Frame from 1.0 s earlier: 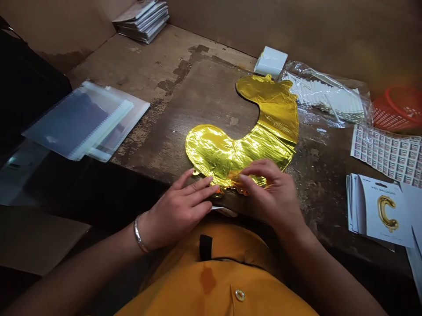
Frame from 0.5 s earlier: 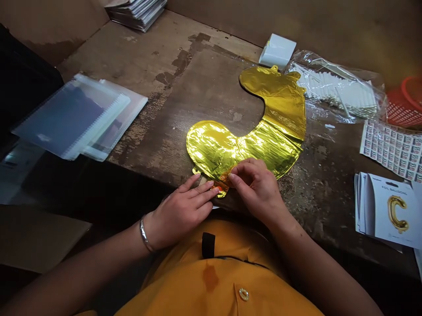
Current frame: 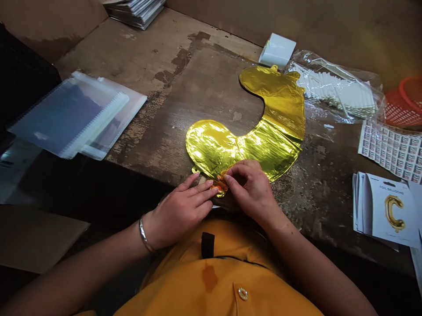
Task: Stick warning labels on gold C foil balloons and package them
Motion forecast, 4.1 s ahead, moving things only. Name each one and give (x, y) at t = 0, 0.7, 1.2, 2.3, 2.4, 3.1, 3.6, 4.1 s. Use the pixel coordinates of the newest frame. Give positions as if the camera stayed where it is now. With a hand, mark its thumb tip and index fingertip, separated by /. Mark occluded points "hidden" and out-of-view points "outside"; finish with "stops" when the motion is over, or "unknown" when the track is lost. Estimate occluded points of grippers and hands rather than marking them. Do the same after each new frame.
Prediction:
gold C foil balloon: (264, 145) (264, 145) (264, 145) (262, 140) (263, 136) (283, 99) stops
folded sheet of CE warning labels: (216, 207) (214, 207) (220, 208) (230, 213) (230, 213) (231, 213) (239, 212) (229, 211)
left hand: (209, 206)/(210, 208) (211, 206)/(213, 206) (208, 206)/(212, 207) (226, 203)/(222, 203) (225, 202)/(221, 202) (221, 200)/(220, 204) (224, 202)/(224, 205) (228, 205)/(224, 200)
right hand: (227, 175)/(227, 179) (241, 173)/(234, 166) (220, 195)/(215, 182) (244, 141)/(247, 160) (245, 147)/(245, 150) (322, 78)/(316, 85) (285, 150)/(280, 147) (250, 203)/(250, 205)

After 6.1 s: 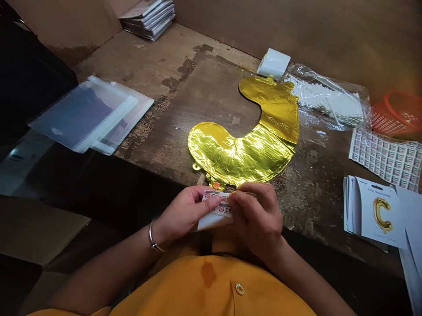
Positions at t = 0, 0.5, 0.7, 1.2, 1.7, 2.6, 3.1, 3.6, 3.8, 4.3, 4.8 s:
gold C foil balloon: (247, 159) (247, 159) (247, 159) (247, 159) (247, 159) (247, 159) (245, 154) (238, 154) (245, 152) (284, 110) (284, 115)
folded sheet of CE warning labels: (217, 209) (212, 206) (213, 206) (213, 206) (213, 206) (212, 203) (226, 204) stops
left hand: (224, 197)/(225, 205) (210, 201)/(216, 204) (210, 202)/(215, 204) (211, 202)/(215, 204) (211, 202)/(215, 205) (203, 201)/(210, 201) (208, 192)/(213, 190) (223, 193)/(221, 193) (223, 195)/(220, 196) (221, 192)/(221, 195) (220, 192)/(220, 196)
right hand: (235, 201)/(230, 200) (230, 168)/(229, 171) (228, 170)/(227, 173) (228, 171)/(228, 175) (223, 173)/(223, 177) (221, 192)/(212, 183) (232, 160)/(239, 177) (235, 175)/(237, 156) (253, 162)/(246, 160) (309, 104)/(305, 105) (279, 133)/(283, 124)

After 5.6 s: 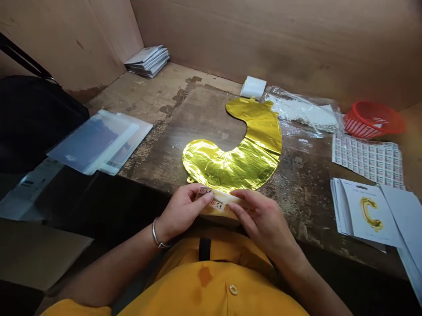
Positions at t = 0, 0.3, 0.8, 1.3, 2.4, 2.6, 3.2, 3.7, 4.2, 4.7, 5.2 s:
folded sheet of CE warning labels: (220, 203) (222, 212) (216, 216) (215, 218) (213, 217) (216, 217) (215, 218) (215, 215) (222, 216) (210, 214) (209, 214)
left hand: (214, 194)/(214, 198) (216, 204)/(212, 208) (217, 208)/(219, 211) (218, 207)/(218, 212) (221, 212)/(218, 216) (219, 210)/(216, 216) (219, 210)/(218, 214) (219, 210)/(218, 209) (213, 213)/(216, 212) (204, 212)/(207, 214) (203, 212)/(208, 214)
right hand: (233, 202)/(232, 199) (239, 204)/(238, 205) (220, 203)/(217, 202) (222, 210)/(218, 205) (220, 209)/(217, 213) (223, 206)/(221, 204) (221, 211)/(217, 208) (219, 210)/(216, 206) (232, 198)/(231, 199) (224, 180)/(224, 183) (216, 184)/(216, 187)

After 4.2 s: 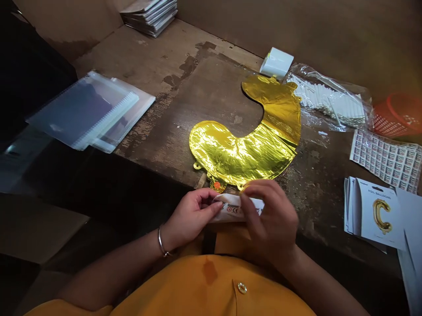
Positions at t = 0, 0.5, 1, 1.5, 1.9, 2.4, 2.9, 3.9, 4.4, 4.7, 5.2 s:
gold C foil balloon: (248, 159) (248, 159) (248, 159) (248, 159) (248, 159) (248, 159) (250, 152) (245, 151) (272, 122) (285, 109) (288, 108)
folded sheet of CE warning labels: (231, 208) (216, 205) (216, 204) (217, 204) (217, 204) (217, 204) (223, 207) (227, 204) (227, 204) (226, 203) (239, 208)
left hand: (223, 204)/(225, 203) (210, 202)/(213, 203) (210, 202)/(214, 204) (210, 201)/(215, 204) (211, 202)/(214, 204) (206, 202)/(214, 204) (200, 201)/(209, 202) (217, 197)/(218, 198) (215, 195)/(221, 198) (215, 196)/(221, 199) (236, 201)/(231, 203)
right hand: (247, 191)/(247, 192) (236, 169)/(235, 173) (226, 173)/(225, 176) (225, 173)/(224, 177) (225, 172)/(225, 177) (227, 189)/(214, 178) (227, 177)/(223, 178) (240, 176)/(239, 162) unknown

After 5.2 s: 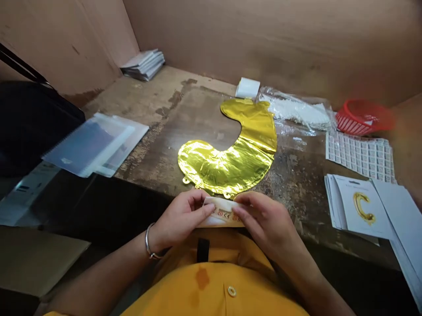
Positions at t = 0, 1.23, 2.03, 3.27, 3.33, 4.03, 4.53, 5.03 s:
folded sheet of CE warning labels: (222, 212) (231, 223) (237, 226) (244, 228) (241, 228) (240, 224) (227, 223) (222, 216)
left hand: (217, 207)/(215, 209) (214, 214)/(207, 186) (227, 223)/(234, 214) (239, 233)/(241, 226) (246, 244)/(244, 224) (234, 227)/(231, 226) (206, 214)/(203, 220) (196, 207)/(196, 193)
right hand: (236, 210)/(235, 210) (260, 219)/(256, 221) (263, 229)/(250, 211) (261, 229)/(253, 230) (262, 229)/(255, 232) (250, 226)/(249, 230) (256, 218)/(258, 228) (248, 216)/(251, 226)

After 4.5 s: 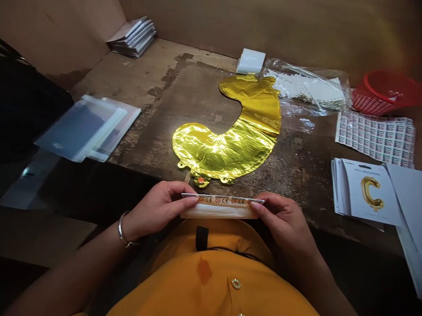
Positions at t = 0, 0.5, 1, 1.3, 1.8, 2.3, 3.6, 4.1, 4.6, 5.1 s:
folded sheet of CE warning labels: (221, 206) (215, 199) (222, 207) (224, 207) (220, 212) (215, 213) stops
left hand: (198, 197)/(197, 203) (188, 190)/(188, 176) (210, 197)/(208, 203) (217, 197)/(219, 178) (221, 204)/(223, 209) (222, 200)/(219, 207) (219, 200)/(218, 206) (220, 198)/(217, 204) (219, 198)/(217, 203) (220, 202)/(220, 205)
right hand: (251, 201)/(253, 211) (242, 199)/(246, 209) (239, 200)/(238, 207) (234, 202)/(234, 206) (236, 200)/(231, 196) (230, 211)/(225, 201) (230, 200)/(223, 193) (232, 210)/(221, 195) (233, 201)/(226, 190) (231, 199)/(227, 199)

